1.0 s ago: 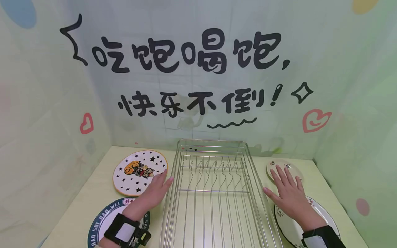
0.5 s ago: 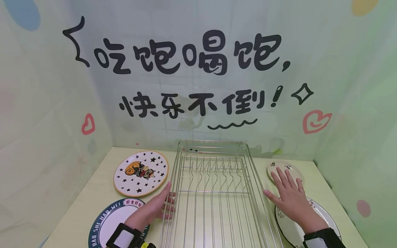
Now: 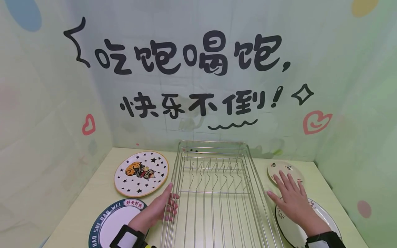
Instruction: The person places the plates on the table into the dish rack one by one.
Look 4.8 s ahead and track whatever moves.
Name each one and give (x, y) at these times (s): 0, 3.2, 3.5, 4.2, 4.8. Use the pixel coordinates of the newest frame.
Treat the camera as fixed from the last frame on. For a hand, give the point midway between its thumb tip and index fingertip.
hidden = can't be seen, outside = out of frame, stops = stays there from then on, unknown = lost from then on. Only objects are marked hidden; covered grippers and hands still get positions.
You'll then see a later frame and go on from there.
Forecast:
white floral plate with dark rim: (307, 224) hidden (309, 222) (306, 219) (304, 212)

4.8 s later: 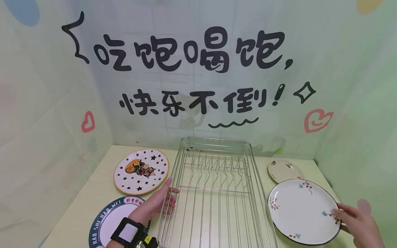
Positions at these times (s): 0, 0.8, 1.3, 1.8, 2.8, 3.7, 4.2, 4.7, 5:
white floral plate with dark rim: (304, 211) (310, 194) (308, 179) (301, 164) (270, 156) (258, 154) (254, 154) (250, 158) (247, 161)
right hand: (326, 201) (327, 177) (320, 160) (311, 142) (277, 134) (265, 135) (262, 135) (254, 136) (251, 138)

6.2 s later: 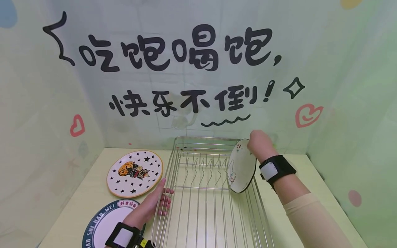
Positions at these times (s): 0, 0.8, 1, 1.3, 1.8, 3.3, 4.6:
left hand: (169, 183) (168, 183) (168, 183) (168, 183) (168, 183) (168, 183) (121, 202)
right hand: (249, 144) (254, 145) (259, 160) (260, 184) (249, 199) (246, 198) (246, 198)

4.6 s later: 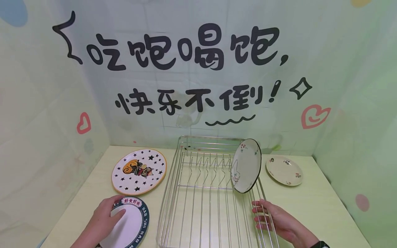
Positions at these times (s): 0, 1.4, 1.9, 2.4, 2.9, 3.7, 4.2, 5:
teal-rimmed plate with lettering: (119, 225) (119, 225) (119, 224) (122, 220) (127, 210) (134, 194) (153, 190) (178, 192)
left hand: (125, 199) (99, 221) (96, 220) (98, 216) unknown

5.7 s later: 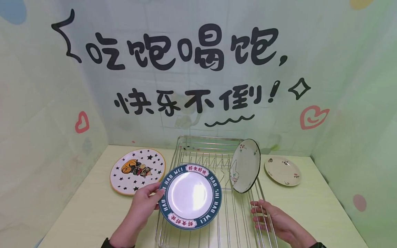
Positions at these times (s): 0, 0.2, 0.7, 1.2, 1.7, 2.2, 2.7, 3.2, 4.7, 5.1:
teal-rimmed plate with lettering: (190, 196) (191, 197) (193, 196) (193, 196) (195, 195) (195, 196) (195, 196) (197, 196) (206, 197) (210, 196)
right hand: (248, 198) (249, 198) (251, 198) (272, 182) (260, 180) (233, 187) (219, 190) (217, 191) (228, 187) (231, 186)

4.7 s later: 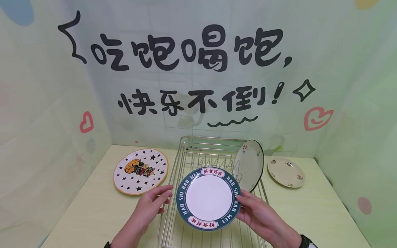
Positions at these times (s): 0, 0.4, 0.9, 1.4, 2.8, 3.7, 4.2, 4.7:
teal-rimmed plate with lettering: (208, 198) (212, 197) (217, 193) (220, 191) (249, 151) (248, 150) (246, 155) (246, 154)
left hand: (170, 186) (162, 185) (164, 192) (169, 198) (170, 199) stops
right hand: (230, 189) (234, 188) (238, 185) (240, 183) (262, 148) (259, 143) (257, 146) (255, 146)

